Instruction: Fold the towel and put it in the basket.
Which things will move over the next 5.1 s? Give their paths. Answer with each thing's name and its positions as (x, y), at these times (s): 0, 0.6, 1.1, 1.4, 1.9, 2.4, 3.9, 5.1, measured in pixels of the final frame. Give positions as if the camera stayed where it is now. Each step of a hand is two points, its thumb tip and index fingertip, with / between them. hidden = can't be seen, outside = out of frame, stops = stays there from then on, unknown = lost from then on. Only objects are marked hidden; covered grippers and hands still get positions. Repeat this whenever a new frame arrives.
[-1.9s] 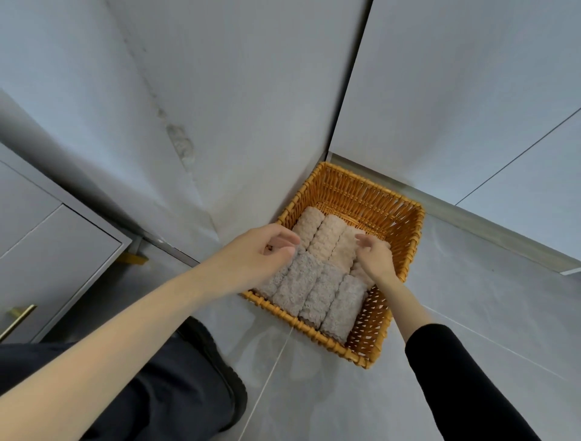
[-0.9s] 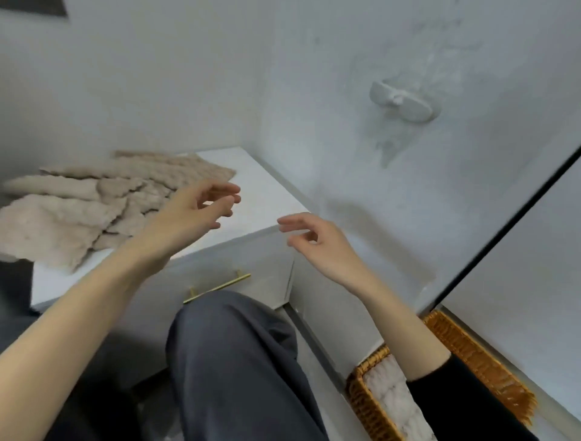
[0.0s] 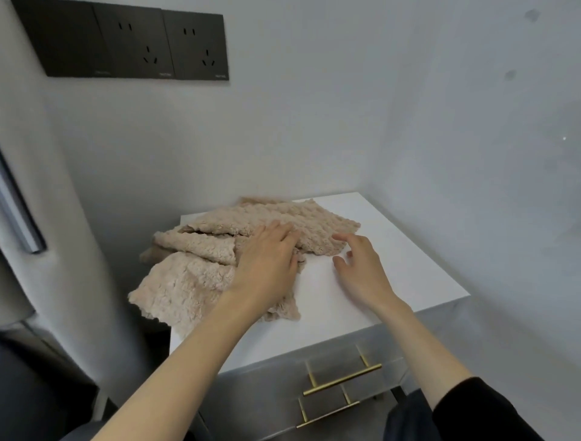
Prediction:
beige textured towel: (286, 220) (294, 224) (350, 231) (342, 230) (294, 230) (297, 228) (335, 269) (328, 254)
beige textured towel: (263, 202) (263, 202) (370, 264) (355, 267) (366, 222) (343, 200) (339, 218) (339, 218)
left hand: (296, 244)/(301, 218) (286, 243)/(293, 211) (328, 261)/(318, 219) (306, 231)/(310, 238) (226, 199)/(252, 175) (249, 199)/(273, 191) (311, 244)/(277, 222) (295, 218)/(269, 191)
right hand: (336, 257)/(330, 236) (369, 231)/(363, 235) (423, 234)/(433, 234) (372, 269)/(396, 228) (378, 251)/(379, 248) (353, 219)/(341, 217) (388, 237)/(400, 226) (410, 248)/(429, 204)

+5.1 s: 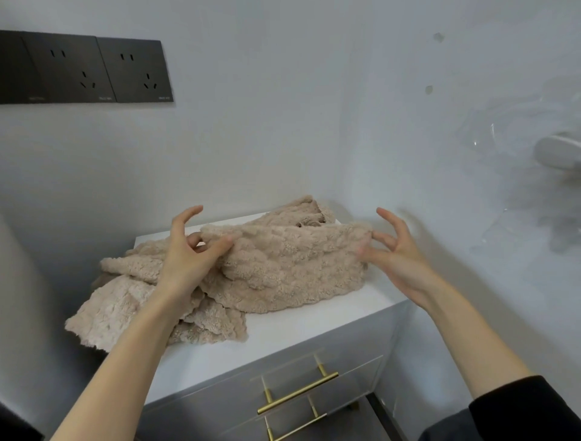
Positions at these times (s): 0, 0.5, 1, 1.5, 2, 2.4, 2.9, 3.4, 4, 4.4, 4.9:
beige textured towel: (286, 266) (283, 269) (294, 248) (319, 288) (319, 293) (318, 292) (328, 294) (329, 297) (327, 282) (312, 260) (307, 260)
left hand: (236, 233)/(211, 208) (225, 246)/(232, 230) (218, 217)/(216, 221) (252, 243)/(238, 250) (249, 259)/(236, 244) (249, 259)/(246, 239) (264, 269)/(273, 268) (282, 264)/(280, 247) (276, 264)/(269, 266) (294, 275)/(284, 284) (290, 287)/(272, 272)
right hand: (355, 255)/(371, 211) (344, 264)/(345, 238) (382, 222)/(376, 223) (380, 237)/(381, 239) (380, 269)/(403, 290) (374, 279)/(386, 286) (420, 281)/(414, 265) (387, 271)/(399, 278) (392, 233)/(391, 229) (328, 224)/(317, 192) (310, 285)/(313, 275)

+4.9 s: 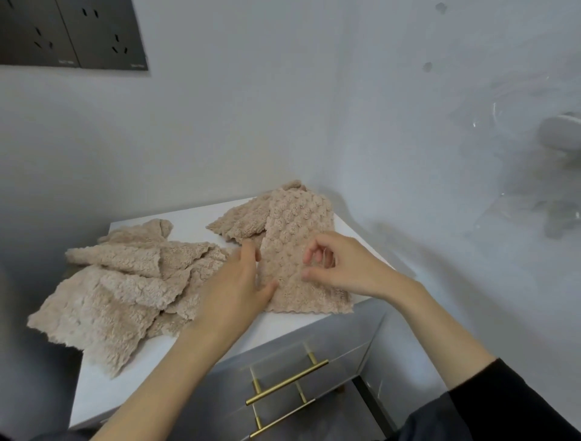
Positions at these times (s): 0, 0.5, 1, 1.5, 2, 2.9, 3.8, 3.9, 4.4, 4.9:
beige textured towel: (298, 247) (302, 249) (312, 247) (308, 245) (311, 246) (312, 249) stops
left hand: (280, 276)/(261, 260) (286, 312)/(287, 284) (295, 277)/(280, 293) (291, 268)/(273, 296) (290, 268)/(268, 294) (291, 272)/(281, 285) (289, 269)/(277, 278) (288, 269)/(276, 277) (293, 279)/(303, 266) (286, 270)/(290, 265)
right hand: (301, 273)/(305, 263) (339, 297)/(336, 296) (356, 269)/(355, 276) (348, 265)/(336, 249) (324, 298)/(307, 261) (355, 271)/(350, 276) (321, 315)/(308, 281) (324, 300)/(311, 268) (350, 281)/(331, 258) (356, 277)/(340, 268)

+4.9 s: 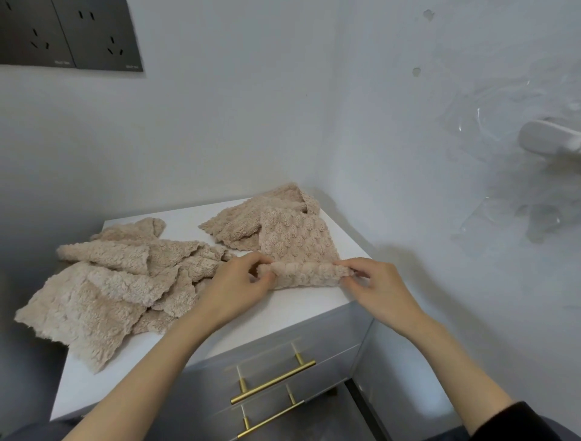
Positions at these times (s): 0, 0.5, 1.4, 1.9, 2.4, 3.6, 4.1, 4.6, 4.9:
beige textured towel: (300, 252) (298, 261) (297, 259) (300, 263) (298, 276) (295, 275) (295, 275) (294, 279) (304, 261)
left hand: (274, 270)/(278, 265) (273, 258)/(257, 271) (262, 274)/(279, 264) (276, 265)/(265, 275) (269, 264)/(244, 282) (280, 279)/(269, 281) (277, 265)/(252, 281) (279, 278)/(270, 267) (284, 257)/(277, 253)
right hand: (343, 277)/(328, 269) (339, 269)/(341, 259) (329, 281)/(313, 252) (337, 264)/(329, 266) (333, 264)/(339, 262) (325, 268)/(311, 257) (320, 266)/(332, 277) (318, 279)/(330, 277) (326, 259)/(332, 261)

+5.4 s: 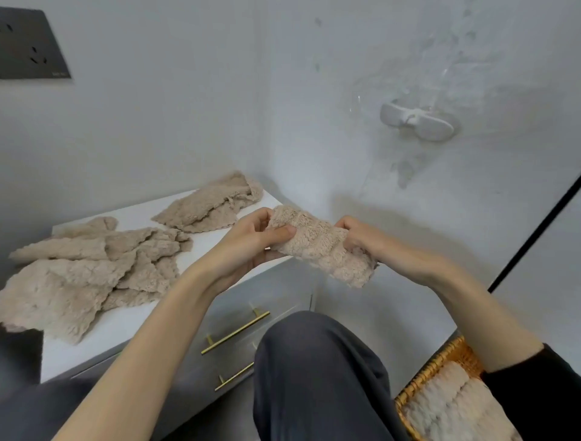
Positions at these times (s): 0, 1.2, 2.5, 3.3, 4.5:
beige textured towel: (321, 245) (525, 400) (457, 373) (506, 402) hidden
left hand: (293, 232)/(293, 224) (491, 379)/(493, 373) (473, 377)/(474, 369) (452, 335)/(456, 327) (170, 249)/(168, 222)
right hand: (339, 247)/(333, 241) (515, 400)/(505, 398) (460, 391)/(451, 369) (491, 366)/(474, 347) (228, 233)/(218, 221)

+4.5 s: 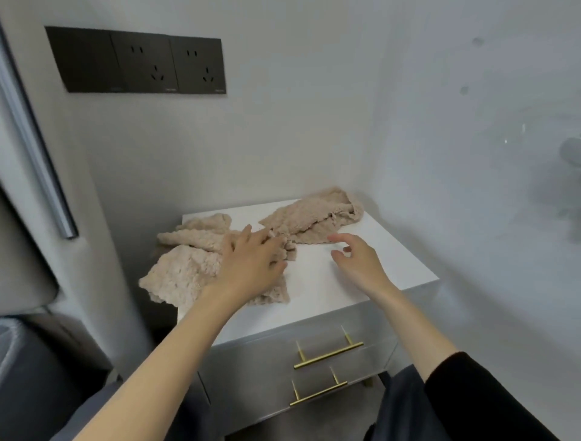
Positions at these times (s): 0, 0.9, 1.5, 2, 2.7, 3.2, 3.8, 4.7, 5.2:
beige textured towel: (313, 217) (313, 217) (336, 228) (363, 274) (356, 281) (327, 271) (331, 262) (337, 266) (334, 270)
left hand: (283, 256)/(282, 229) (282, 247)/(283, 225) (316, 248)/(317, 216) (368, 265)/(349, 287) (314, 245)/(304, 249) (288, 231)/(269, 211) (276, 223)/(283, 213) (281, 218)/(274, 229) (291, 243)/(276, 250)
right hand: (335, 250)/(325, 236) (337, 249)/(327, 233) (372, 226)/(373, 228) (415, 243)/(408, 267) (422, 225)/(415, 226) (401, 248)/(416, 257) (396, 219)/(391, 224) (410, 232)/(399, 231) (393, 244)/(407, 259)

